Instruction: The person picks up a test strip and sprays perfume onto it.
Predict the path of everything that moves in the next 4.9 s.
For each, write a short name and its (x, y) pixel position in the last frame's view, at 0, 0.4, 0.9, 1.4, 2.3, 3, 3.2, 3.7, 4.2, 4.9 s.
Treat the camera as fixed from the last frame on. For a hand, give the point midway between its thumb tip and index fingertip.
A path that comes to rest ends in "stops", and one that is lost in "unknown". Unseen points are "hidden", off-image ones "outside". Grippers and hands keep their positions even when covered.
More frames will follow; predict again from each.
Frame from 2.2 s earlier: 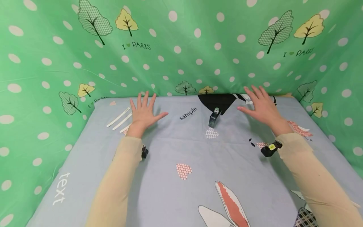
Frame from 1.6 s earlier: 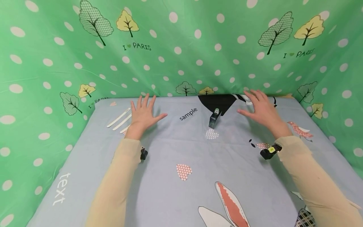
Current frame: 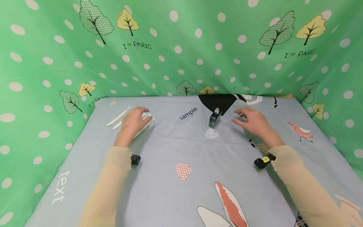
left hand: (146, 114) (133, 114) (116, 115) (106, 116) (102, 122) (105, 124) (105, 124) (104, 125) (102, 124) (101, 122)
right hand: (232, 116) (230, 118) (227, 121) (226, 121) (224, 113) (216, 111) (214, 112) (214, 114) (215, 115) (217, 111)

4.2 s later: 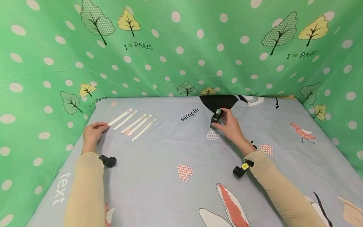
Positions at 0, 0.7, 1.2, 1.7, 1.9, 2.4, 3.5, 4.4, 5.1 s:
white paper test strip: (120, 117) (118, 114) (122, 107) (132, 100) (138, 98) (155, 101) (180, 106) (183, 109) (179, 108)
left hand: (103, 125) (102, 123) (106, 116) (114, 109) (120, 108) (136, 108) (161, 112) (164, 115) (161, 114)
right hand: (216, 116) (219, 113) (218, 110) (219, 111) (219, 111) (217, 113) (207, 116) (204, 118) (210, 117)

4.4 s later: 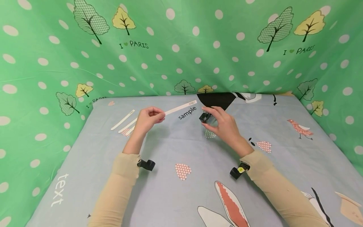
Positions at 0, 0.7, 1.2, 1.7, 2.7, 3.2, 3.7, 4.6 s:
dark glass perfume bottle: (207, 117) (212, 117) (215, 118) (216, 119) (216, 121) stops
white paper test strip: (180, 108) (175, 106) (172, 106) (168, 105) (154, 101) (142, 99) (134, 99) (123, 104)
left hand: (161, 114) (157, 113) (154, 112) (149, 111) (136, 108) (126, 109) (119, 109) (109, 113)
right hand: (201, 117) (207, 115) (209, 117) (210, 117) (210, 120) stops

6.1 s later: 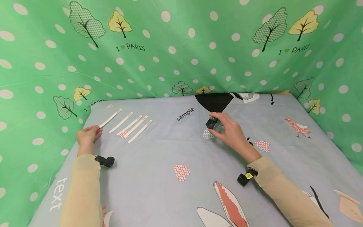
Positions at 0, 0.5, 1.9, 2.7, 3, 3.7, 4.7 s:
white paper test strip: (121, 122) (121, 122) (121, 122) (121, 122) (121, 122) (121, 122) (124, 115)
left hand: (95, 127) (93, 127) (109, 128) (108, 130) (108, 130) (108, 130) (109, 125)

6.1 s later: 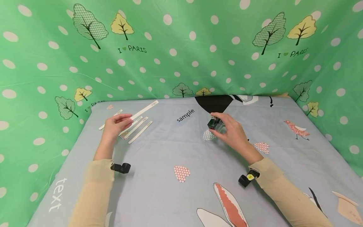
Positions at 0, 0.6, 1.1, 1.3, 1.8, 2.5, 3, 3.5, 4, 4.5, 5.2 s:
dark glass perfume bottle: (215, 124) (215, 124) (215, 124) (214, 124) (211, 124) (206, 123) (202, 122) (200, 122) (205, 120) stops
white paper test strip: (143, 110) (150, 111) (158, 113) (161, 113) (169, 113) (175, 114) (178, 115) (179, 116) (176, 115) (170, 112) (160, 111)
left hand: (127, 118) (134, 119) (142, 120) (145, 120) (153, 121) (159, 123) (161, 123) (162, 124) (160, 123) (154, 121) (144, 120)
right hand: (210, 122) (210, 122) (209, 122) (209, 122) (205, 122) (200, 121) (197, 120) (195, 121) (199, 118) (202, 119) (202, 120)

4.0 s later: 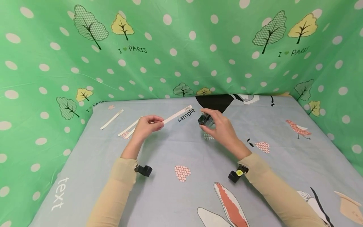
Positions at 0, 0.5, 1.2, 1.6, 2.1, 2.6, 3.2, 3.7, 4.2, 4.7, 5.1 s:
white paper test strip: (176, 115) (170, 112) (160, 111) (156, 112) (151, 113) (145, 114) (137, 115) (132, 117) (127, 120) (123, 120) (119, 121)
left hand: (160, 123) (154, 121) (144, 120) (141, 121) (136, 122) (130, 124) (122, 126) (118, 127) (115, 130) (111, 131) (108, 131)

